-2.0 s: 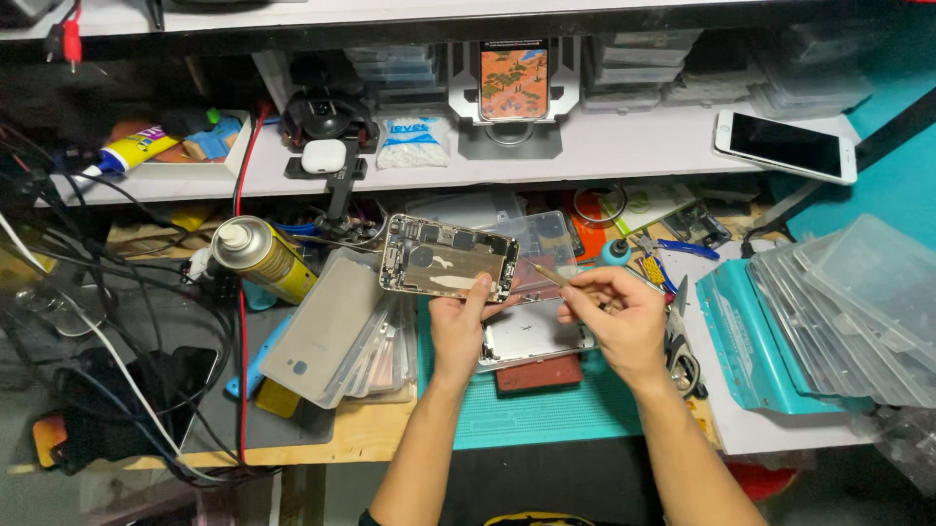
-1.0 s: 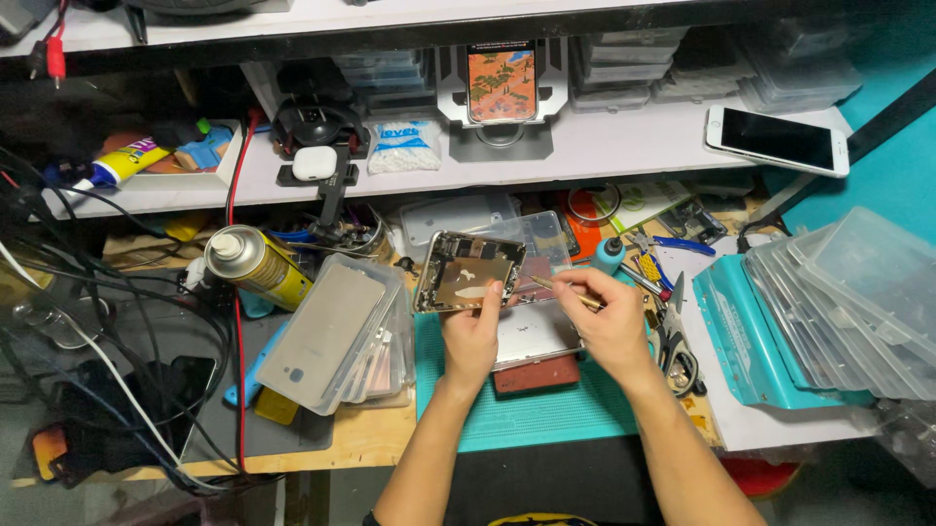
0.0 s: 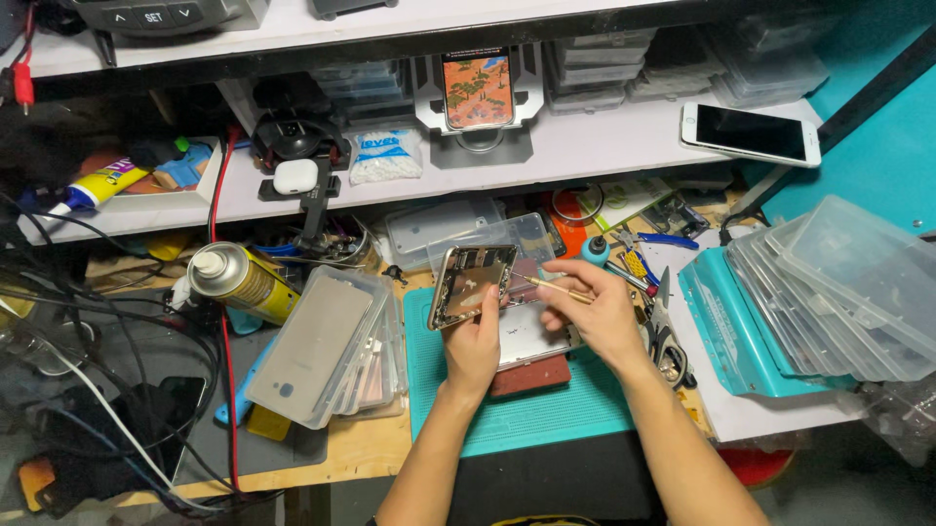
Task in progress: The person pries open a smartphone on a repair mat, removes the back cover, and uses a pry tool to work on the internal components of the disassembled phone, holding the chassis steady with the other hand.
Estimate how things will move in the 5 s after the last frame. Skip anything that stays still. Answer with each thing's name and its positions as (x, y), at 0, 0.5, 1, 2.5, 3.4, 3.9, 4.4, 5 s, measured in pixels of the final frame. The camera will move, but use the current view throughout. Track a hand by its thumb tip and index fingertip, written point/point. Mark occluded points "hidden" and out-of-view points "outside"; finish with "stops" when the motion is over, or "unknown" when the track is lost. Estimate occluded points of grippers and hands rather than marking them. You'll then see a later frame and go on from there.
open smartphone chassis: (472, 285) (475, 285) (469, 285) (385, 273) (435, 266) stops
thin gold precision screwdriver: (557, 289) (562, 289) (559, 290) (580, 279) (559, 285) (553, 306) stops
left hand: (493, 292)/(501, 291) (498, 293)/(503, 290) (493, 293)/(500, 289) (425, 289)/(424, 273) (473, 286)/(489, 278) (481, 292)/(490, 286) stops
right hand: (549, 295)/(547, 276) (551, 290)/(548, 278) (546, 291)/(542, 280) (557, 285)/(554, 280) (568, 296)/(564, 283) (541, 306)/(541, 294) stops

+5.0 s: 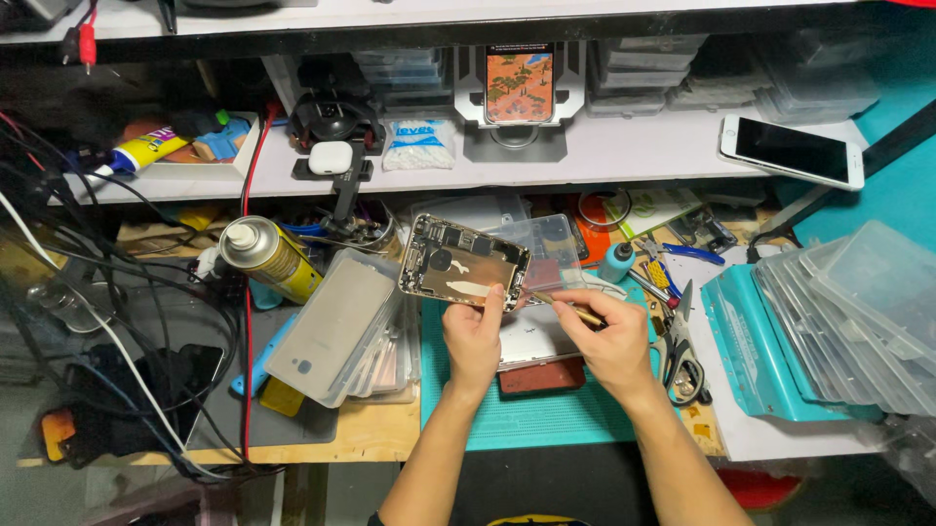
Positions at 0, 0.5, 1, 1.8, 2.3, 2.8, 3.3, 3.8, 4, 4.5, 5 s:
open smartphone chassis: (464, 263) (481, 268) (497, 271) (504, 272) (507, 273) (508, 271) (507, 269) (505, 271) (505, 271) (502, 271) (492, 264)
left hand: (499, 288)/(510, 287) (505, 293)/(512, 294) (510, 292)/(514, 294) stops
right hand: (558, 307)/(557, 294) (556, 309)/(556, 297) (561, 301)/(554, 323) (570, 303)/(559, 309) (572, 304)/(561, 303) (568, 312)/(562, 301) (567, 298)/(559, 313) (564, 309)/(559, 300) (567, 299)/(558, 311) (565, 308)/(561, 296) (564, 301)/(558, 296)

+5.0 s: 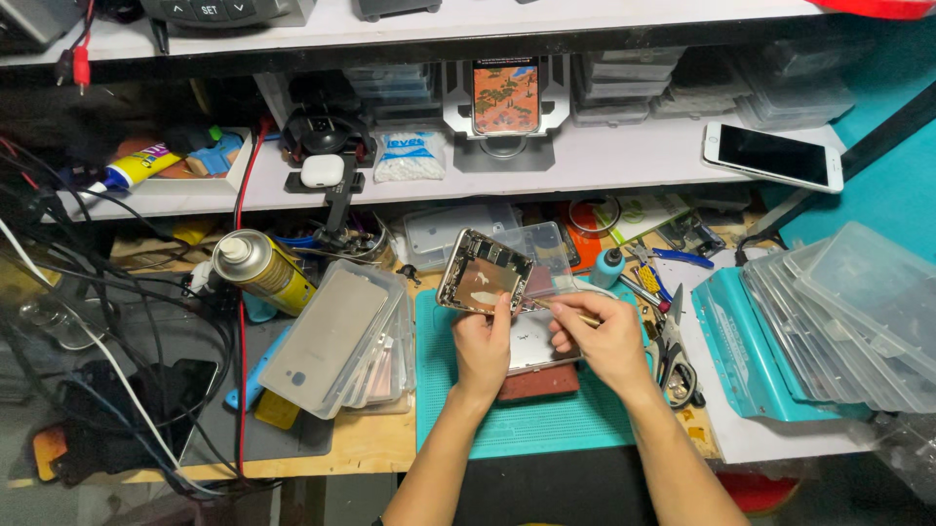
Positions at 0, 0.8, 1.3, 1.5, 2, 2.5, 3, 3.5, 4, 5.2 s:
open smartphone chassis: (484, 273) (417, 264) (405, 268) (421, 269) (457, 273) (459, 274) (480, 286) (496, 285) stops
thin gold precision screwdriver: (563, 313) (591, 296) (561, 296) (580, 292) (569, 312) (564, 312) (559, 307) (558, 305) (578, 309) (559, 306)
left hand: (507, 299)/(513, 299) (453, 280)/(469, 268) (441, 280)/(454, 264) (459, 283)/(475, 269) (492, 292)/(507, 290) (492, 295)/(508, 296) (503, 301)/(508, 295) (513, 297)/(518, 292) stops
right hand: (557, 308)/(551, 304) (575, 298)/(569, 283) (549, 301)/(540, 302) (564, 295)/(564, 291) (561, 311)/(556, 295) (558, 311)/(553, 297) (560, 304)/(554, 305) (564, 294)/(551, 322) (569, 312)/(564, 302) (568, 300)/(559, 313)

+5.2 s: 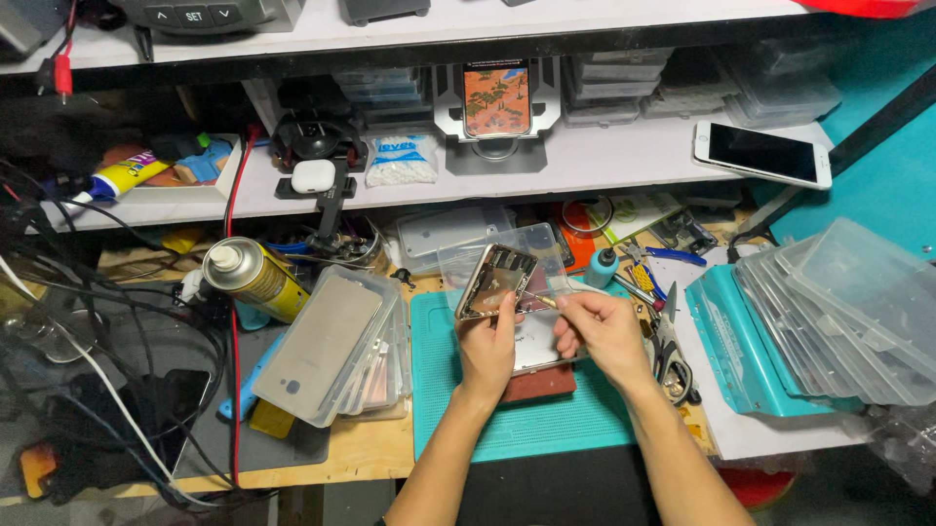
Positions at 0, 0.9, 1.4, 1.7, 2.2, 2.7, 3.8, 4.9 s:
open smartphone chassis: (496, 282) (525, 290) (492, 280) (484, 279) (475, 278) (483, 274) (417, 271) (443, 274)
thin gold precision screwdriver: (553, 305) (594, 325) (564, 311) (562, 309) (558, 308) (559, 305) (574, 299) (571, 306)
left hand: (511, 297)/(516, 294) (542, 312)/(549, 309) (515, 302)/(521, 301) (506, 299)/(514, 298) (498, 297)/(505, 295) (502, 295)/(509, 291) (448, 291)/(457, 284) (480, 291)/(494, 281)
right hand: (561, 300)/(553, 312) (588, 327)/(583, 312) (565, 304)/(559, 321) (557, 304)/(551, 317) (552, 305)/(544, 299) (549, 307)/(544, 293) (561, 304)/(551, 290) (569, 308)/(565, 295)

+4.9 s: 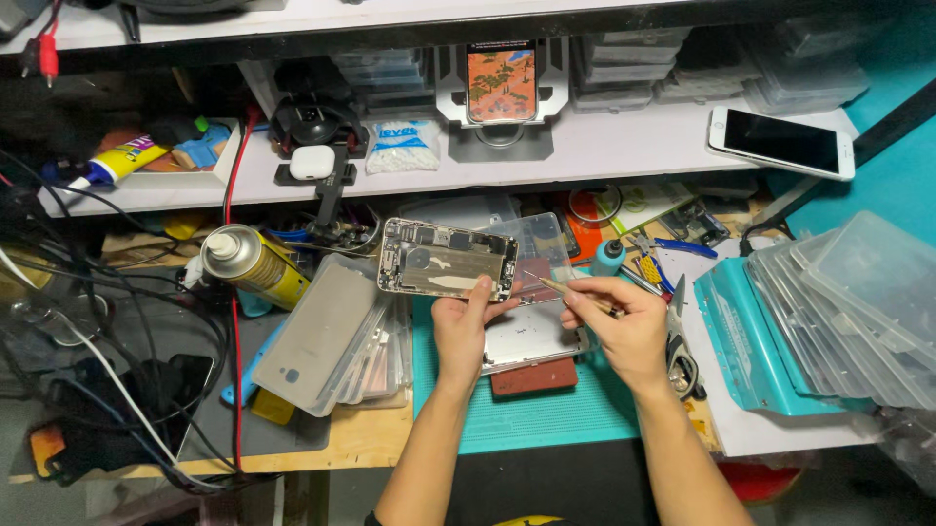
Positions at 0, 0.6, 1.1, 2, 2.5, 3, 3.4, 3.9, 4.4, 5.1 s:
open smartphone chassis: (448, 260) (454, 267) (494, 300) (484, 286) (492, 284) (493, 278) (492, 277) (489, 279) (483, 275) (424, 255)
thin gold precision screwdriver: (578, 295) (563, 302) (543, 297) (547, 299) (559, 293) (547, 288) (551, 290) (549, 289) (557, 291) (588, 277)
left hand: (485, 279)/(499, 269) (488, 284)/(504, 286) (501, 298)/(503, 275) (500, 294)/(506, 288) (508, 286)/(510, 273) (506, 282)/(510, 273) (505, 284)/(509, 275) (506, 284)/(508, 274) (502, 284)/(506, 276) (462, 269)/(476, 269)
right hand: (575, 297)/(572, 284) (554, 301)/(551, 287) (552, 287)/(544, 315) (550, 290)/(542, 307) (555, 298)/(549, 286) (559, 282)/(544, 298) (554, 293)/(544, 287) (555, 282)/(545, 301) (554, 290)/(546, 285) (572, 282)/(561, 271)

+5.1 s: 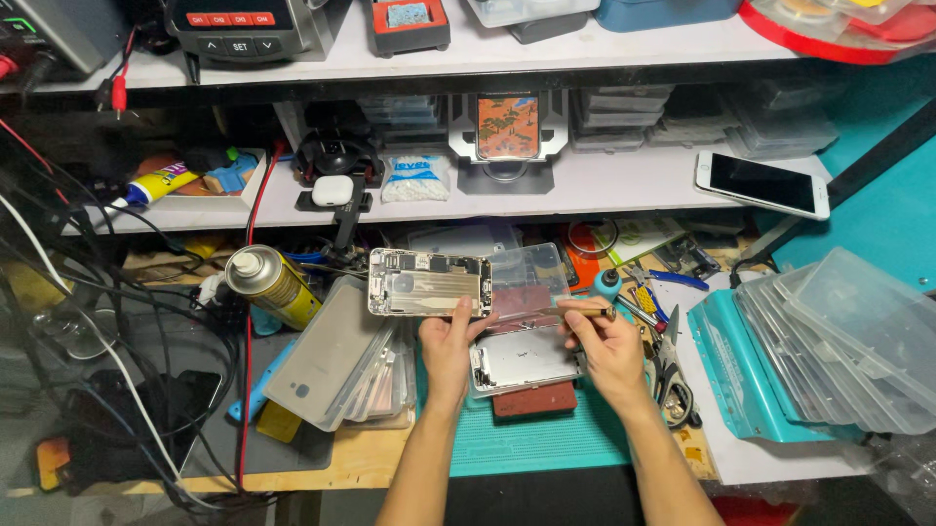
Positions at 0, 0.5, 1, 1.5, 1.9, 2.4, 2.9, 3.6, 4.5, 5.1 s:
open smartphone chassis: (429, 283) (426, 286) (439, 287) (450, 294) (451, 295) (453, 300) (506, 328) (507, 330) (493, 314) (492, 312)
thin gold precision screwdriver: (585, 308) (577, 313) (581, 314) (559, 328) (557, 327) (556, 327) (547, 320) (556, 325) (549, 315) (553, 322)
left hand: (464, 298)/(478, 298) (458, 300)/(471, 293) (475, 303)/(491, 291) (481, 305)/(495, 306) (483, 305)/(498, 310) (482, 312)/(491, 302) (515, 317)/(517, 293) (515, 325)/(521, 305) (507, 309)/(508, 293) (507, 315)/(511, 302)
right hand: (570, 312)/(560, 301) (567, 314)/(557, 319) (566, 314)/(560, 301) (549, 327)/(545, 314) (547, 327)/(544, 314) (547, 324)/(541, 314) (558, 322)/(540, 327) (553, 324)/(545, 319) stops

